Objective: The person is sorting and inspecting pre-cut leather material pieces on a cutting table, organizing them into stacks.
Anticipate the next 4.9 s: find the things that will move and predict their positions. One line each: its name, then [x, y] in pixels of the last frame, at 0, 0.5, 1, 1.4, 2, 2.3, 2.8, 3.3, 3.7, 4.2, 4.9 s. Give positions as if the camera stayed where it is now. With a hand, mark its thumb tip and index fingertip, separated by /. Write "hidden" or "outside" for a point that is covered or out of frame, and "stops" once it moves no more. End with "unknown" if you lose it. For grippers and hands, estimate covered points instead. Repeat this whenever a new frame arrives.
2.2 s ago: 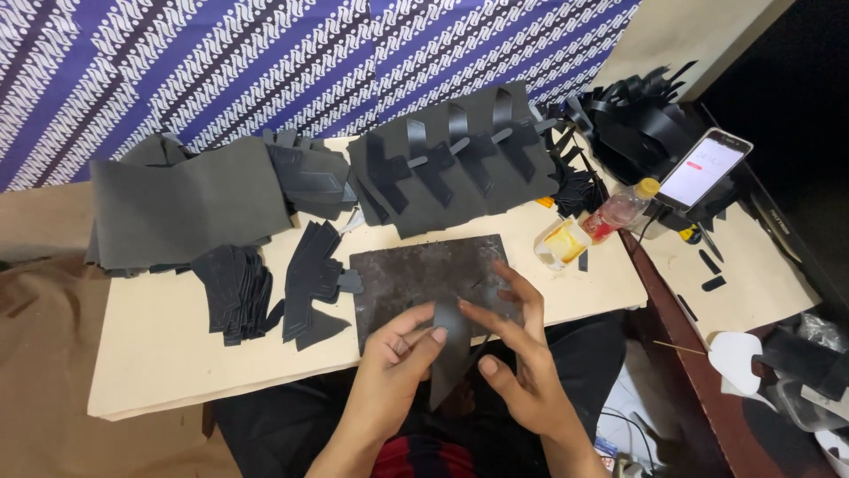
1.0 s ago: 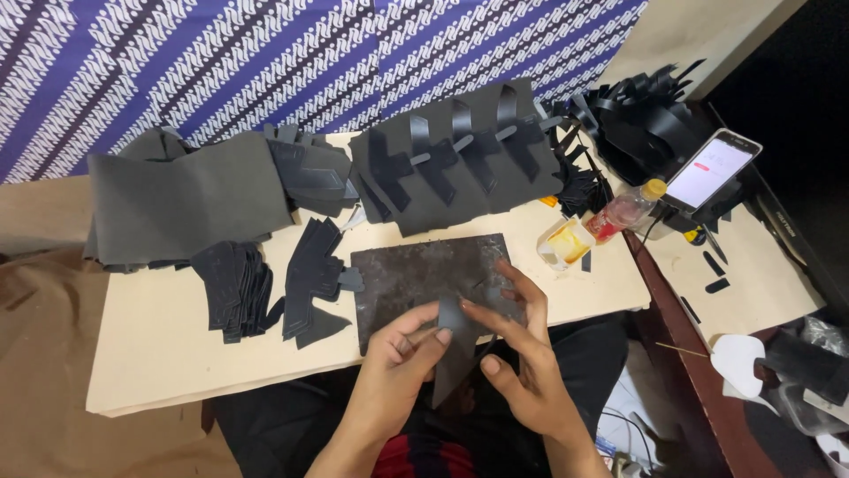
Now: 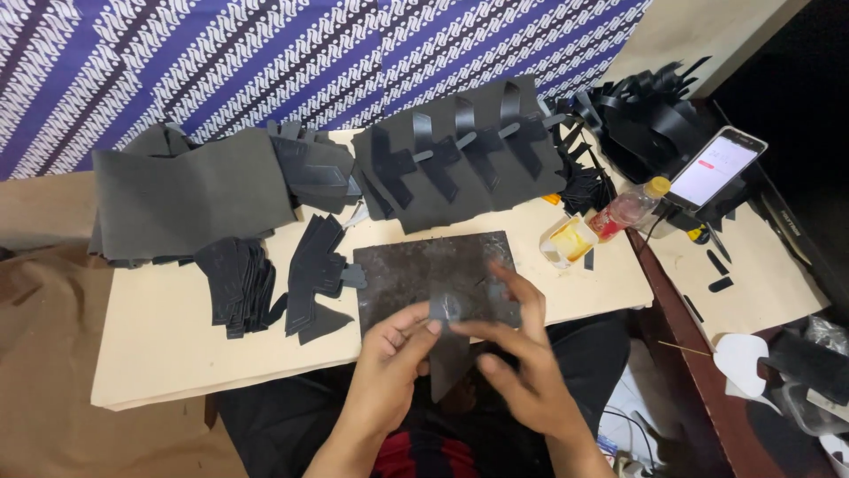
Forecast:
black leather cut-out with tab: [450, 335] [429, 309] [400, 275] [407, 280] [418, 289] [414, 289] [419, 302] [424, 311] [422, 311] [469, 327] [546, 308]
left hand: [435, 321]/[452, 302] [378, 277]/[385, 270] [415, 303]/[415, 276] [427, 314]/[404, 262] [432, 336]/[434, 299] [424, 319]/[425, 298] [428, 317]/[437, 304] [432, 323]/[445, 306] [425, 320]/[437, 309] [427, 339]/[487, 320] [366, 261]/[369, 238]
right hand: [486, 357]/[457, 326] [473, 354]/[524, 283] [490, 349]/[513, 300] [467, 371]/[459, 328] [549, 368]/[528, 318] [517, 372]/[498, 316] [474, 372]/[464, 306] [453, 369]/[451, 305] [467, 373]/[464, 319] [515, 314]/[518, 278] [571, 317]/[635, 291]

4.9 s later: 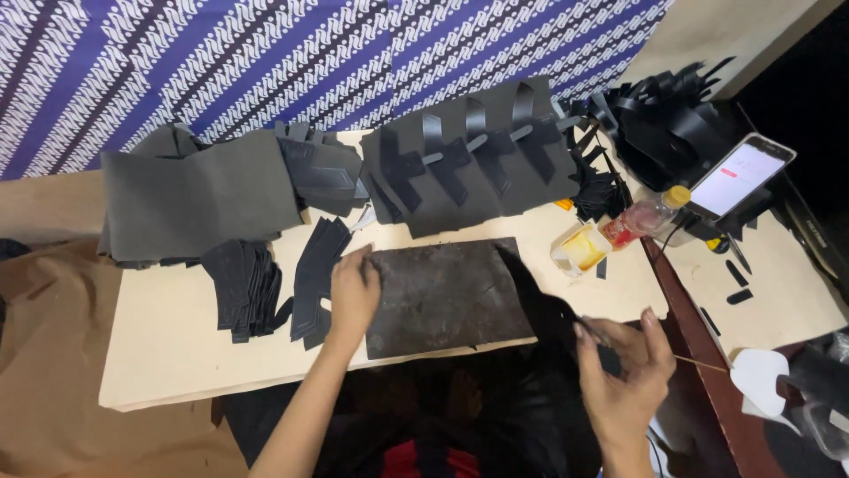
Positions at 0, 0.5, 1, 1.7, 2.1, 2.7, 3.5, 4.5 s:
black leather cut-out with tab: [554, 325] [550, 345] [551, 341] [564, 337] [552, 327] [563, 344] [540, 329] [542, 320]
flat grey fabric sheet: [199, 197] [199, 197] [199, 197] [199, 197] [199, 197] [176, 196] [204, 189] [269, 145]
grey sheet with attached leather pieces: [470, 154] [471, 154] [510, 118] [467, 153] stops
left hand: [372, 267]/[375, 243] [418, 175]/[378, 172] [490, 163]/[508, 103] [373, 238]/[364, 225] [340, 263]/[297, 255] [238, 193]/[226, 179] [161, 193]/[124, 202] [181, 137]/[158, 151]
right hand: [580, 335]/[650, 313] [580, 362]/[652, 341] [579, 357]/[652, 331] [598, 349]/[677, 330] [591, 346]/[686, 328] [599, 359]/[689, 338] [575, 342]/[653, 316] [576, 336]/[649, 309]

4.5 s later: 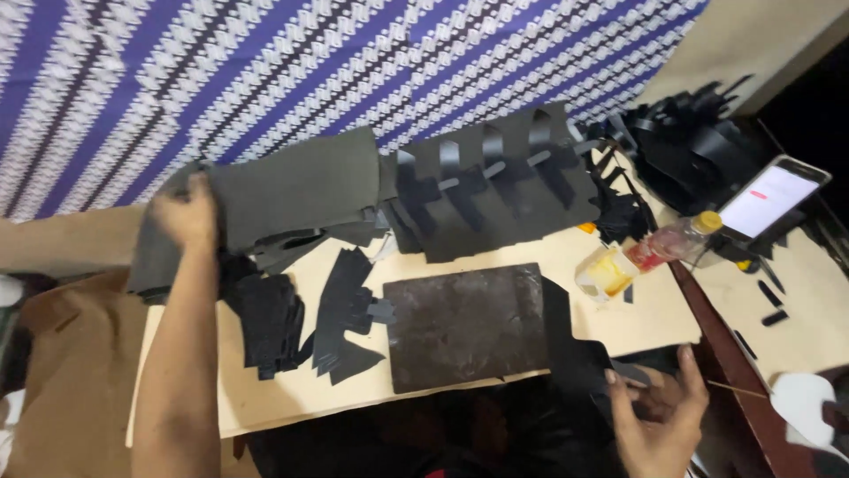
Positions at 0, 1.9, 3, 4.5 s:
black leather cut-out with tab: [576, 358] [604, 366] [605, 361] [603, 380]
flat grey fabric sheet: [295, 189] [333, 187] stops
crumpled grey fabric bundle: [166, 239] [39, 170] [274, 169] [275, 167]
left hand: [205, 176]/[182, 191] outside [212, 204]/[209, 170] [402, 262]/[396, 212]
right hand: [614, 376]/[691, 349] [642, 372]/[725, 358] [640, 370]/[726, 356] [644, 399]/[733, 381]

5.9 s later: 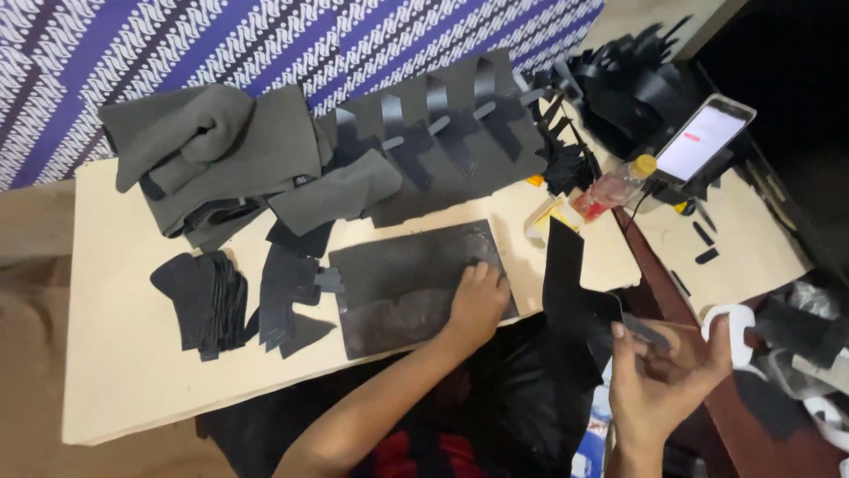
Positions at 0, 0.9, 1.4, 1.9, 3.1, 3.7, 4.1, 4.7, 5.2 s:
black leather cut-out with tab: [578, 308] [593, 305] [597, 296] [561, 277] [578, 287] [560, 281] [558, 282] [542, 268] [426, 304]
dark grey backing fabric piece: [414, 266] [428, 262] [430, 278] [377, 290] [395, 291] [403, 298] stops
left hand: [494, 291]/[498, 289] [406, 268]/[401, 256] [443, 267]/[469, 234] [465, 322]/[463, 276] [476, 324]/[467, 306] [497, 321]/[492, 315] [496, 293]/[482, 253] [445, 308]/[431, 268] [340, 302]/[371, 286]
right hand: [624, 328]/[724, 318] [635, 327]/[739, 315] [641, 322]/[743, 313] [605, 292]/[688, 262] [622, 306]/[714, 281] [608, 297]/[697, 271] [603, 298]/[695, 274] [588, 276]/[670, 241] [459, 285]/[463, 218]

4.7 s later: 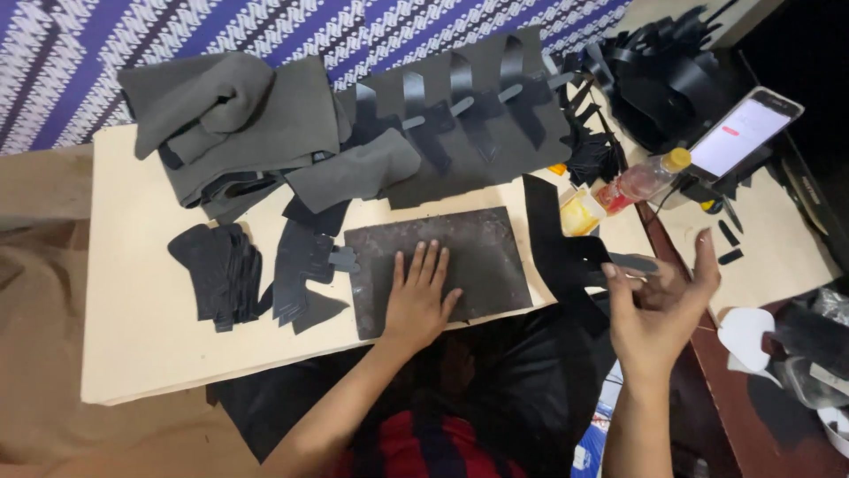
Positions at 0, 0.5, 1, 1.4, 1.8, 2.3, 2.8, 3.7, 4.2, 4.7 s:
black leather cut-out with tab: [565, 255] [441, 285] [433, 289] [417, 285] [430, 290] [440, 278] [440, 280] [444, 279] stops
left hand: [460, 290]/[446, 250] [355, 280]/[385, 265] [416, 309]/[411, 301] [405, 300]/[400, 296] [404, 301]/[406, 293] [393, 292]/[393, 298] [398, 299]/[387, 308] [402, 301]/[368, 295] [480, 333]/[467, 288] [466, 324]/[466, 287]
right hand: [613, 266]/[705, 234] [476, 268]/[484, 200] [451, 270]/[459, 210] [498, 266]/[462, 250] [460, 298]/[489, 238] [485, 284]/[514, 235] [474, 282]/[501, 234] [482, 288]/[508, 244] [486, 288]/[514, 244] [457, 319]/[465, 267]

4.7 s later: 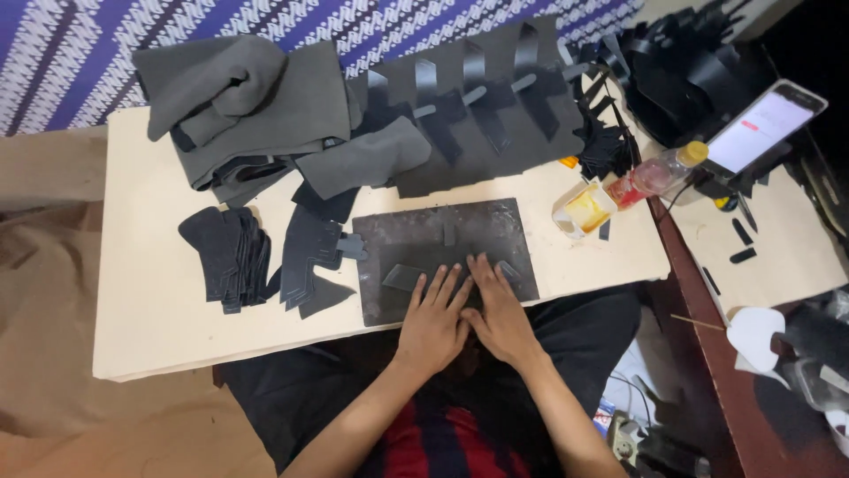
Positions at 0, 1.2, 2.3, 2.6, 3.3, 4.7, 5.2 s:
black leather cut-out with tab: [448, 263] [448, 263] [444, 267] [445, 267] [443, 298] [505, 137] [491, 111]
dark grey backing fabric piece: [418, 256] [418, 256] [440, 272] [446, 276] [444, 310] [489, 151] [484, 123]
left hand: [470, 316]/[471, 279] [434, 296]/[410, 261] [405, 271]/[404, 284] [398, 267]/[397, 276] [405, 299]/[385, 299] [510, 153]/[490, 131] [363, 185]/[348, 178]
right hand: [461, 311]/[470, 259] [453, 292]/[475, 243] [473, 279]/[523, 232] [482, 278]/[534, 238] [502, 290]/[559, 264] [539, 313]/[605, 279] [527, 315]/[565, 280]

